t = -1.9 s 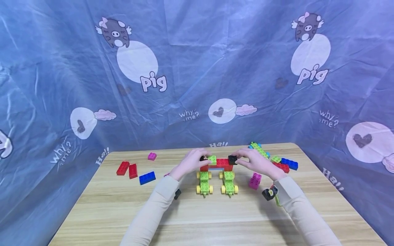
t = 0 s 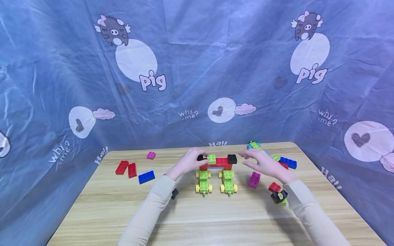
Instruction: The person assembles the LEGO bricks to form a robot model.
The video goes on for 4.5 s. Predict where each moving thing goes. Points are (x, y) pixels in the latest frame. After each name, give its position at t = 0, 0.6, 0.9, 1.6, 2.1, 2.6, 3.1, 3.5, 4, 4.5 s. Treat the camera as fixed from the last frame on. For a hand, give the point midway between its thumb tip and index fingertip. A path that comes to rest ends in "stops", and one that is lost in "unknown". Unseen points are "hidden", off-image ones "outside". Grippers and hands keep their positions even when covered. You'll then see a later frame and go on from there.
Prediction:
small lime green square brick: (283, 202) (283, 202) (283, 202) (278, 198) (274, 200) (271, 202) (265, 198) (260, 187) (251, 167) (238, 157)
right hand: (246, 160) (263, 175) (272, 183) (284, 200) (280, 202) (278, 206) (271, 201) (266, 190) (259, 170) (245, 159)

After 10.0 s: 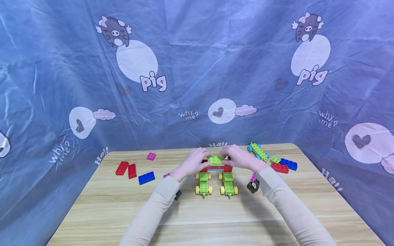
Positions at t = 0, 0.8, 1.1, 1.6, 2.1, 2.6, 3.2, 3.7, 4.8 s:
left hand: (217, 161) (217, 162) (217, 162) (216, 160) (216, 161) (215, 160) (207, 156) (190, 158) (153, 175)

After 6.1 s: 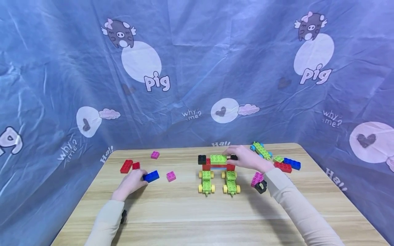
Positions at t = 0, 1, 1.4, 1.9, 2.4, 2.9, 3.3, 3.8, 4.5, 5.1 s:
blue rectangular brick: (151, 177) (150, 174) (157, 165) (167, 158) (180, 154) (201, 151) (210, 151) (215, 154) (218, 155) (219, 156)
left hand: (150, 182) (148, 176) (153, 167) (164, 161) (178, 156) (199, 153) (208, 153) (214, 155) (216, 156) (217, 156)

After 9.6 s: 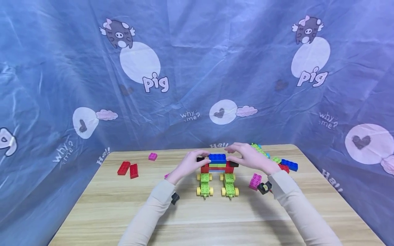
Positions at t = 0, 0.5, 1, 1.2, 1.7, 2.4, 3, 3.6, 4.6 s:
blue rectangular brick: (289, 165) (289, 165) (289, 165) (289, 165) (289, 165) (290, 165) (299, 172) (300, 173) (300, 168)
right hand: (231, 156) (254, 149) (284, 150) (291, 154) (298, 163) (301, 172) (313, 177) (311, 177) (311, 172)

